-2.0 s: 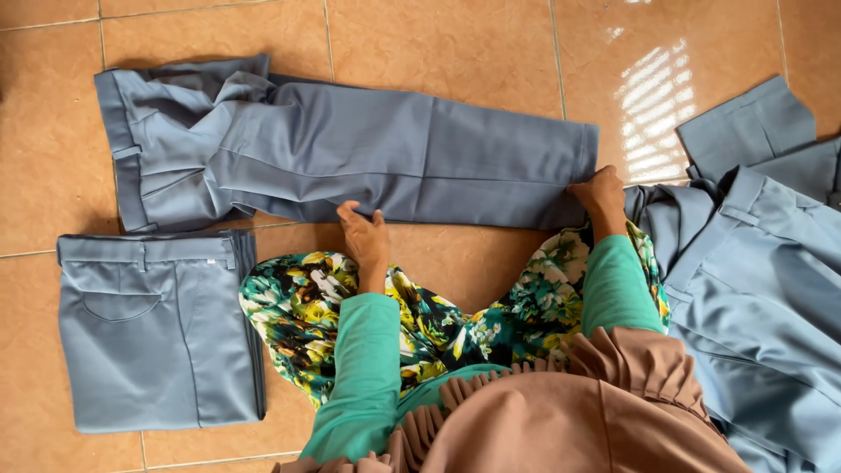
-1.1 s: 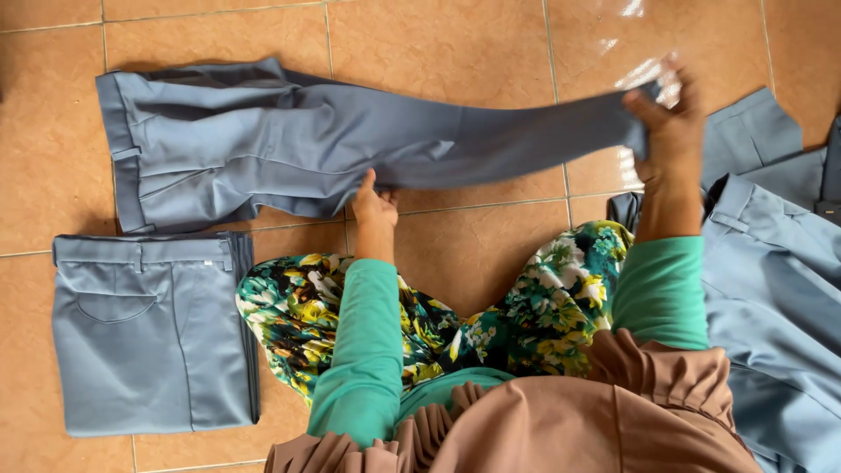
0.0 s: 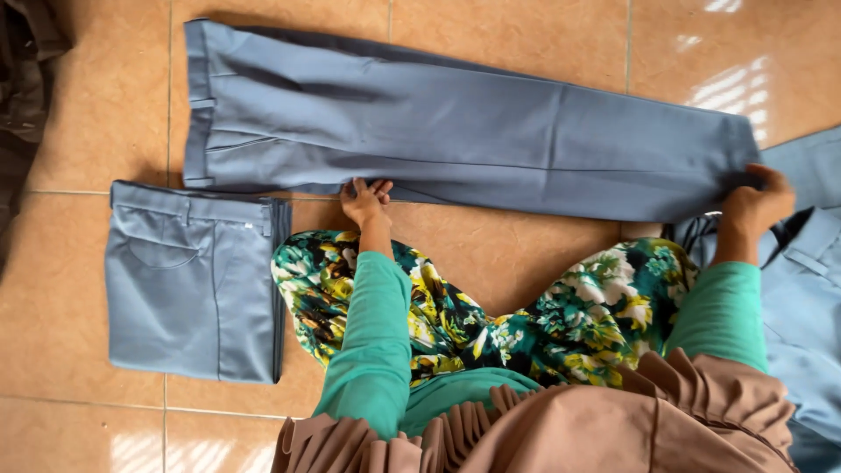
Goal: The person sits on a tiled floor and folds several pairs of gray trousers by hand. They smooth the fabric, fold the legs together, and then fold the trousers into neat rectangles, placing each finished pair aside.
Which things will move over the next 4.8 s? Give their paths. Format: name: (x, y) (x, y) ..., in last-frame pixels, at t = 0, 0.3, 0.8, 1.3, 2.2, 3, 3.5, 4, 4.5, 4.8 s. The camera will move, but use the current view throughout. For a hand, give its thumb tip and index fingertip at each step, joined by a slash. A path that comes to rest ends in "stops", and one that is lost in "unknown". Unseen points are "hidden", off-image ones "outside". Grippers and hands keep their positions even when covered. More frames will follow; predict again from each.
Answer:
gray-blue trousers with a flap back pocket: (453, 134) (474, 128) (480, 129) (484, 131) (463, 137) (465, 126) (477, 123) (549, 122) (455, 136) (442, 127)
left hand: (356, 178)/(352, 179) (367, 183)/(370, 191) (345, 177)/(344, 184) (325, 150)/(321, 174) (356, 187)/(352, 198) (429, 168)/(431, 157) (555, 179)/(556, 151) (590, 205)/(591, 165) (583, 252)/(582, 234) (478, 172)/(480, 153)
right hand: (747, 197)/(748, 166) (734, 175)/(743, 152) (447, 192)/(447, 187) (417, 93)/(419, 81) (419, 53)/(426, 28) (620, 175)/(622, 170) (729, 172)/(769, 166) outside (487, 140)/(498, 124) (621, 150)/(644, 131)

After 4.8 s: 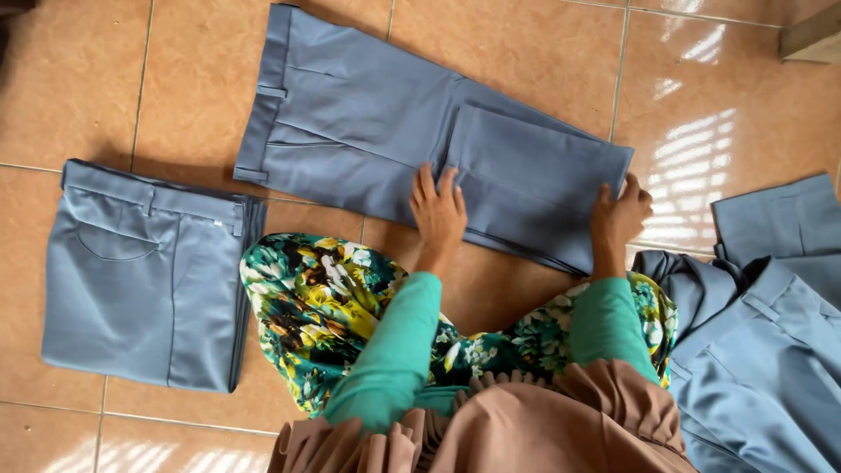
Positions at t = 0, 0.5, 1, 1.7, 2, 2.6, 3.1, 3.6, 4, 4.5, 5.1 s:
gray-blue trousers with a flap back pocket: (431, 145) (425, 140) (424, 134) (436, 159) (507, 197) (468, 184) (463, 177) (463, 173) (462, 176) (468, 188) (388, 204)
left hand: (462, 192)/(465, 175) (482, 172)/(482, 146) (505, 151)/(506, 124) (471, 213)/(460, 189) (541, 240)/(543, 228) (409, 186)/(403, 176) (445, 206)/(445, 180) (472, 179)/(474, 149) (402, 158)/(389, 128) (409, 204)/(380, 197) (368, 192)/(353, 184)
right hand: (599, 185)/(621, 170) (566, 194)/(588, 180) (588, 160)/(614, 145) (622, 208)/(630, 188) (594, 185)/(619, 145) (493, 203)/(503, 182) (465, 206)/(471, 183) (483, 166)/(492, 140) (529, 148)/(548, 125) (446, 287)/(477, 227) (472, 271)/(469, 252)

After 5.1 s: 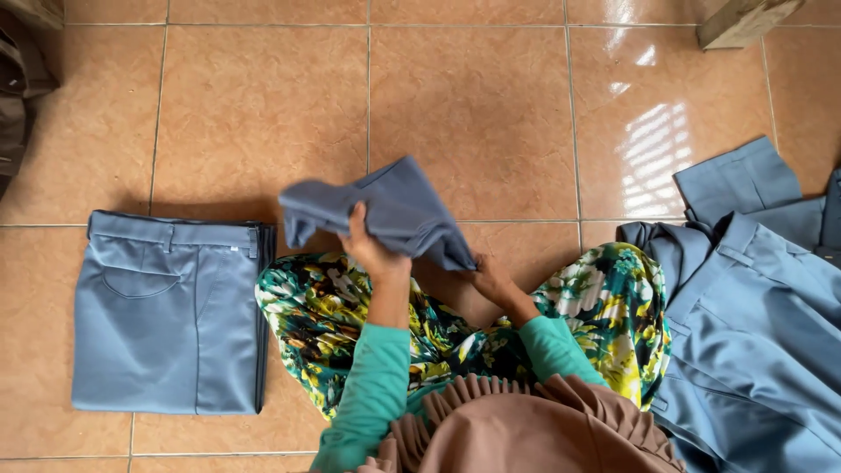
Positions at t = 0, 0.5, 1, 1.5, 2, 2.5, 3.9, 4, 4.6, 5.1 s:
gray-blue trousers with a flap back pocket: (381, 210) (441, 168) (442, 170) (445, 171) (455, 169) (439, 188) (156, 325) (154, 331) (169, 323) (153, 322)
left hand: (362, 197)/(348, 195) (461, 236)/(467, 265) (379, 219)/(354, 226) (445, 249)/(431, 259) (482, 231)/(467, 244) (445, 246)/(428, 248) (174, 408)/(153, 408) (173, 416)/(151, 418) (165, 410)/(160, 416) (172, 390)/(122, 413)
right hand: (465, 268)/(461, 251) (482, 231)/(483, 230) (481, 239)/(492, 224) (516, 154)/(523, 157) (525, 159)/(531, 162) (510, 162)/(531, 152) (245, 262)/(237, 230) (245, 266)/(236, 235) (235, 246)/(239, 235) (234, 245)/(218, 223)

